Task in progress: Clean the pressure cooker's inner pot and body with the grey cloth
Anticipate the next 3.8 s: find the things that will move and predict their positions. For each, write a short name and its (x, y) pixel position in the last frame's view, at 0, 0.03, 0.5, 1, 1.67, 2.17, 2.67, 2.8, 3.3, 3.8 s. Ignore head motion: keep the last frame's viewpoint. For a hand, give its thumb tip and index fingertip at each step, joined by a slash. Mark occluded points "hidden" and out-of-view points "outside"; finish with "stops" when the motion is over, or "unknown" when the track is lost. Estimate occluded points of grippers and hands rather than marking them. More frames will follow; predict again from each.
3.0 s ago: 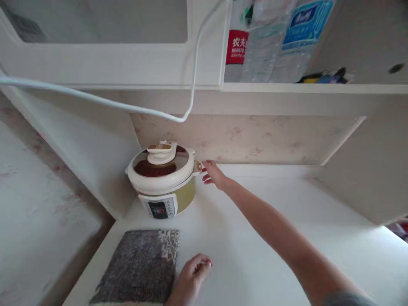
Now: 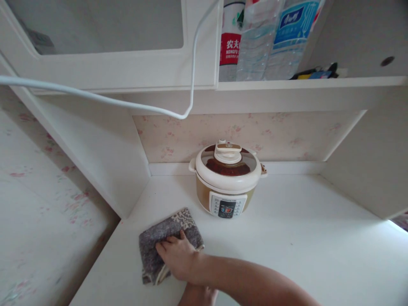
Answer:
grey cloth: (167, 240) (172, 239) (231, 250) (266, 253) (264, 251) (290, 230) (286, 184) (280, 182) (273, 242) (273, 259)
left hand: (221, 274)/(221, 269) (221, 274)/(221, 269) (230, 293)/(233, 303) (245, 264)/(234, 244) (246, 244)/(247, 234) (227, 254)/(229, 255) (212, 256)/(213, 261) (211, 255)/(213, 261) (212, 259)/(214, 264) (215, 258)/(217, 263)
right hand: (168, 265)/(157, 249) (172, 261)/(162, 248) (252, 266)/(236, 269) (270, 292)/(254, 265) (261, 291)/(258, 251) (293, 225)/(293, 212) (283, 178)/(287, 171) (278, 173)/(279, 168) (284, 263)/(264, 234) (241, 163)/(238, 158)

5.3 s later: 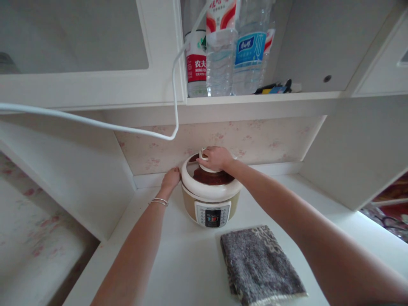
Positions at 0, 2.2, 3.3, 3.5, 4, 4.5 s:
pressure cooker lid: (211, 172) (292, 195) (281, 194) (282, 193) (272, 194) (272, 195)
right hand: (197, 159)/(205, 157) (304, 188)/(293, 183) (289, 201)/(289, 192) (285, 201)/(285, 193) (277, 204)/(281, 204) (279, 218)/(279, 215)

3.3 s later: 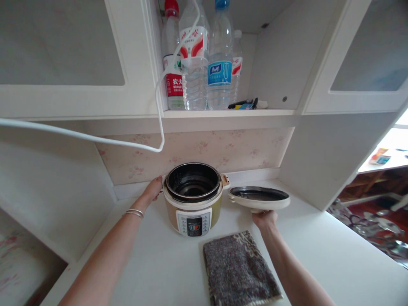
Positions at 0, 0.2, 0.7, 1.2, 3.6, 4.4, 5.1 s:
grey cloth: (239, 269) (239, 269) (239, 269) (239, 269) (236, 269) (233, 266) (226, 253)
black and gold inner pot: (193, 182) (193, 182) (193, 182) (193, 182) (86, 247) (122, 273) (136, 264)
left hand: (163, 175)/(165, 183) (163, 175)/(165, 182) (164, 176)/(165, 182) (162, 174)/(161, 178) (47, 274)/(20, 281) outside/(68, 304) (93, 288)/(86, 281)
right hand: (266, 204)/(265, 197) (263, 204)/(262, 198) (257, 208)/(260, 208) (258, 222)/(258, 219) (222, 292)/(224, 259) outside/(222, 274) (245, 273)/(227, 256)

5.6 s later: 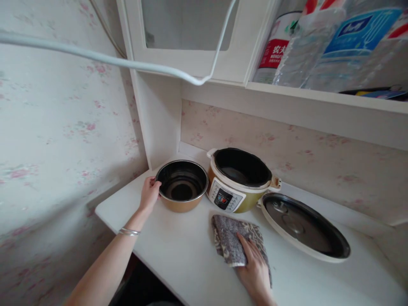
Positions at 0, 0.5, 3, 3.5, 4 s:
grey cloth: (237, 243) (226, 211) (187, 196) (177, 174) (174, 192)
left hand: (161, 182)/(158, 179) (158, 180)/(158, 179) (159, 173)/(163, 170) stops
right hand: (242, 261)/(238, 238) (225, 209)/(227, 195) (186, 198)/(183, 197) (180, 183)/(180, 187) (168, 186)/(171, 186)

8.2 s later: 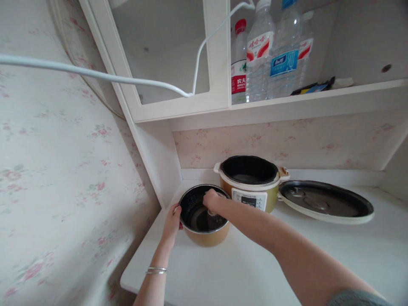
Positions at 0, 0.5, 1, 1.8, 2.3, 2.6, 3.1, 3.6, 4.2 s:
grey cloth: (214, 214) (206, 220) (202, 196) (221, 196) (225, 206) (214, 220) (214, 210) (213, 204) (215, 204)
black and gold inner pot: (205, 215) (205, 215) (203, 218) (192, 213) (188, 207) (186, 206) (187, 206) (186, 202) (188, 202)
left hand: (181, 207)/(182, 205) (180, 207)/(181, 205) (175, 210)/(172, 202) (181, 221)/(185, 217) (191, 211)/(191, 212) (193, 206)/(193, 206) (170, 218)/(174, 213) (197, 214)/(199, 210) (198, 214)/(202, 209)
right hand: (205, 208)/(204, 209) (200, 215)/(199, 211) (206, 189)/(203, 192) (231, 205)/(228, 198) (229, 226)/(227, 212) (216, 235)/(214, 220) (210, 222)/(217, 203) (205, 216)/(214, 198) (212, 208)/(215, 196)

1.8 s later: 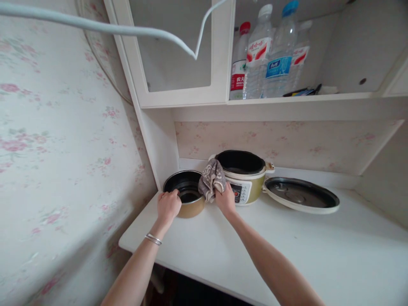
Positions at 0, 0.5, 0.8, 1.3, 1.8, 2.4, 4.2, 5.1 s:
grey cloth: (212, 180) (214, 189) (203, 201) (205, 193) (204, 188) (206, 189) (200, 203) (200, 204)
black and gold inner pot: (185, 192) (182, 187) (181, 186) (181, 187) (181, 182) (182, 182) (186, 178) (185, 180)
left hand: (174, 197)/(178, 195) (184, 190)/(184, 192) (186, 186)/(187, 187) (165, 194)/(169, 192) (189, 193)/(191, 191) (190, 193)/(194, 190) (186, 183)/(190, 179) (192, 182)/(195, 179)
right hand: (219, 188)/(218, 182) (215, 206)/(215, 194) (203, 212)/(203, 201) (200, 203)/(208, 188) (196, 197)/(206, 184) (203, 191)/(207, 182) (203, 208)/(201, 196) (205, 211)/(203, 197)

